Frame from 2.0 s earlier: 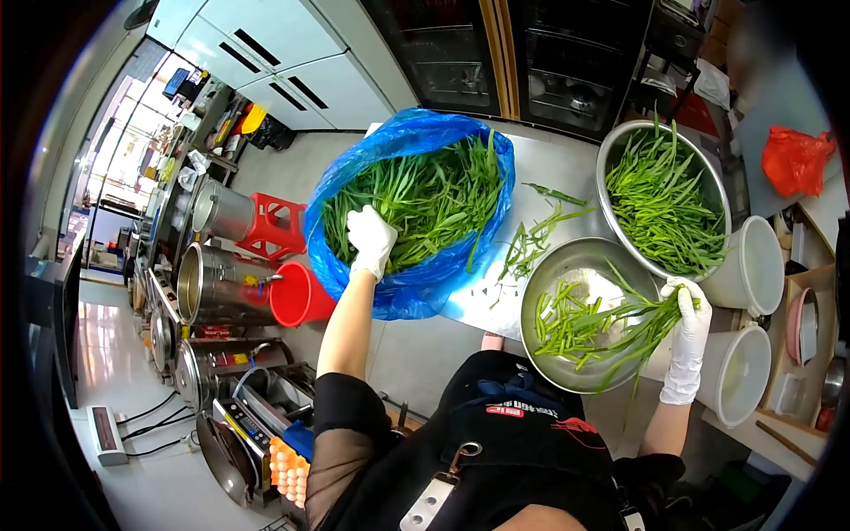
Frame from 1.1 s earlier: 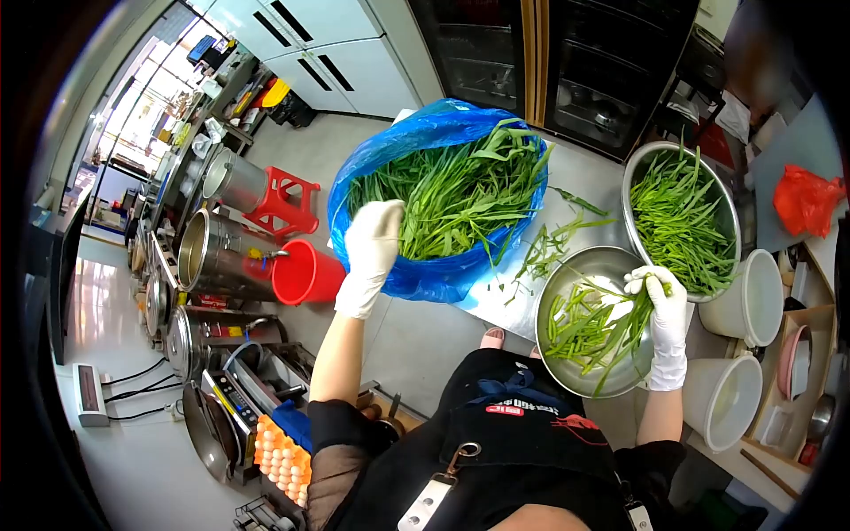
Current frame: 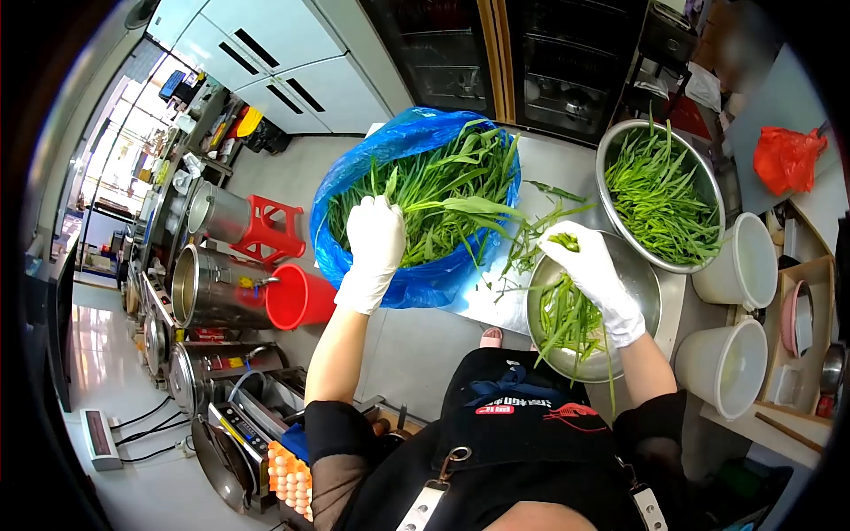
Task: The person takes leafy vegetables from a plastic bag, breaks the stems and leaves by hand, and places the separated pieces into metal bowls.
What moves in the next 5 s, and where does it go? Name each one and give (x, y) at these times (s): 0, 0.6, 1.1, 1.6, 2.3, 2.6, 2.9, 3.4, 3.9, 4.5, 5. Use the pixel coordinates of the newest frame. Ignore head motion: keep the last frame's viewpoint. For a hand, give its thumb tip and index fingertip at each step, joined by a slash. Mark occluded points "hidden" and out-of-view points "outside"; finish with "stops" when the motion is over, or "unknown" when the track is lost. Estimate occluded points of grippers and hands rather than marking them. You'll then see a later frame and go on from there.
bunch of leafy green tops: (571, 303) (585, 225) (584, 228) (592, 236) (533, 267) (558, 232) (589, 262) (699, 288) (638, 298) (622, 300) (609, 300)
water spinach stalk: (445, 206) (462, 211) (463, 223) (465, 220) (464, 237) (462, 263) (503, 277) (573, 315) hidden hidden hidden
water spinach stalk: hidden hidden hidden hidden hidden hidden hidden hidden hidden (374, 189) (401, 220)
left hand: (393, 216)/(393, 218) (418, 221)/(413, 189) (428, 252)/(423, 239) (416, 246)/(419, 236) (432, 259)/(442, 266) (457, 267)/(468, 274) (496, 285)/(510, 280) (570, 336)/(574, 313) (380, 246)/(376, 246) (353, 221)/(345, 222) (397, 254)/(394, 244)
right hand: (546, 247)/(545, 239) (508, 213)/(508, 214) (509, 221)/(508, 221) (511, 222)/(509, 216) (515, 209)/(510, 210) (479, 269)/(472, 258) (518, 277)/(513, 268) (746, 256)/(738, 250) (675, 234)/(661, 231) (656, 233)/(645, 232) (634, 232)/(624, 230)

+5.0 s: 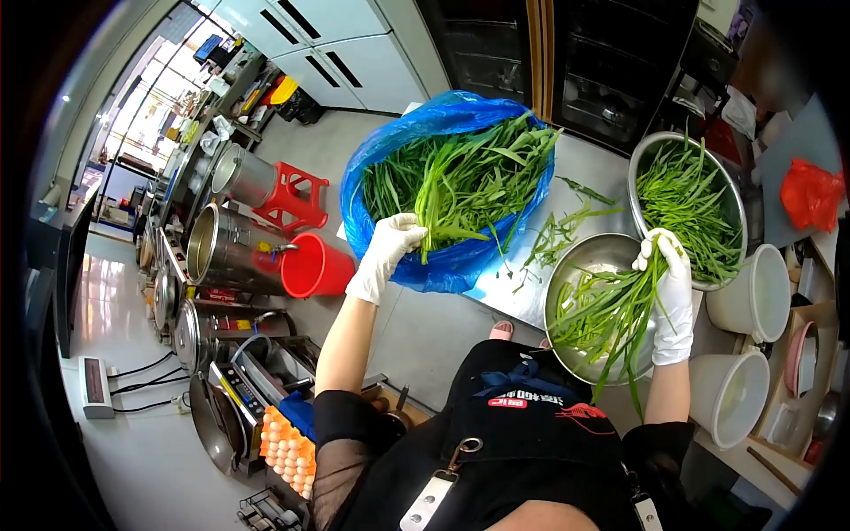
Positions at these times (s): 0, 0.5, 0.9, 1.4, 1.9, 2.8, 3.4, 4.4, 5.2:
bunch of leafy green tops: (630, 301) (584, 310) (531, 237) (552, 258) (606, 225) (494, 293) (525, 246) (565, 256) (562, 257)
water spinach stalk: (433, 196) (431, 195) (430, 208) (432, 200) (429, 210) (428, 207) (426, 209) (401, 191) (363, 173)
left hand: (425, 229)/(422, 220) (417, 217)/(427, 206) (426, 243)/(435, 219) (425, 235)/(429, 217) (423, 250)/(427, 239) (433, 259)/(439, 241) (425, 260)/(436, 245) (372, 293)/(371, 282) (342, 279)/(344, 268)
right hand: (661, 238)/(651, 234) (573, 249)/(572, 248) (450, 261)/(432, 241) (476, 254)/(475, 249) (540, 221)/(540, 220) (445, 251)/(446, 252) (446, 266)/(446, 261) (558, 179)/(554, 182) (539, 185)/(540, 190)

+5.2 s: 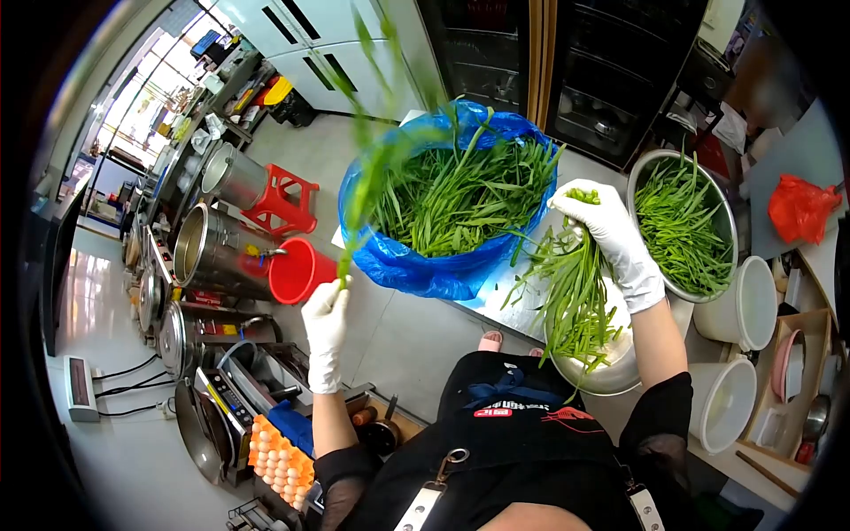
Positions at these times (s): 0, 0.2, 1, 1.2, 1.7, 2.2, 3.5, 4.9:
bunch of leafy green tops: (575, 272) (575, 268) (529, 262) (532, 262) (548, 260) (559, 263) (559, 238) (565, 240)
water spinach stalk: (372, 179) (392, 217) (410, 220) (414, 214) (447, 230) (466, 230) (438, 285) (461, 221)
left hand: (346, 289)/(348, 277) (340, 296)/(342, 283) (344, 311)/(350, 301) (347, 310)/(356, 300) (362, 295)/(365, 280) (378, 279)/(384, 263) (368, 301)/(384, 279) (413, 268)/(413, 244)
right hand: (556, 202)/(555, 206) (555, 204)/(558, 207) (473, 218)/(470, 209) (482, 216)/(479, 205) (514, 207)/(513, 206) (539, 204)/(536, 209) (488, 283)/(480, 270) (565, 169)/(563, 169)

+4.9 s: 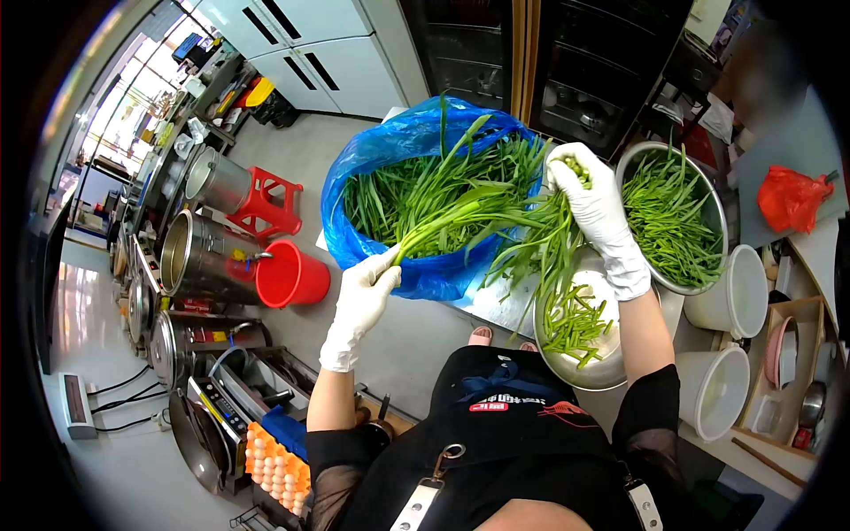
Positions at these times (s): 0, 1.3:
bunch of leafy green tops: (552, 239) (640, 287)
water spinach stalk: (445, 222) (518, 262)
left hand: (397, 272)/(397, 247) (501, 281)/(504, 264)
right hand: (552, 166)/(549, 166) (683, 231)/(669, 215)

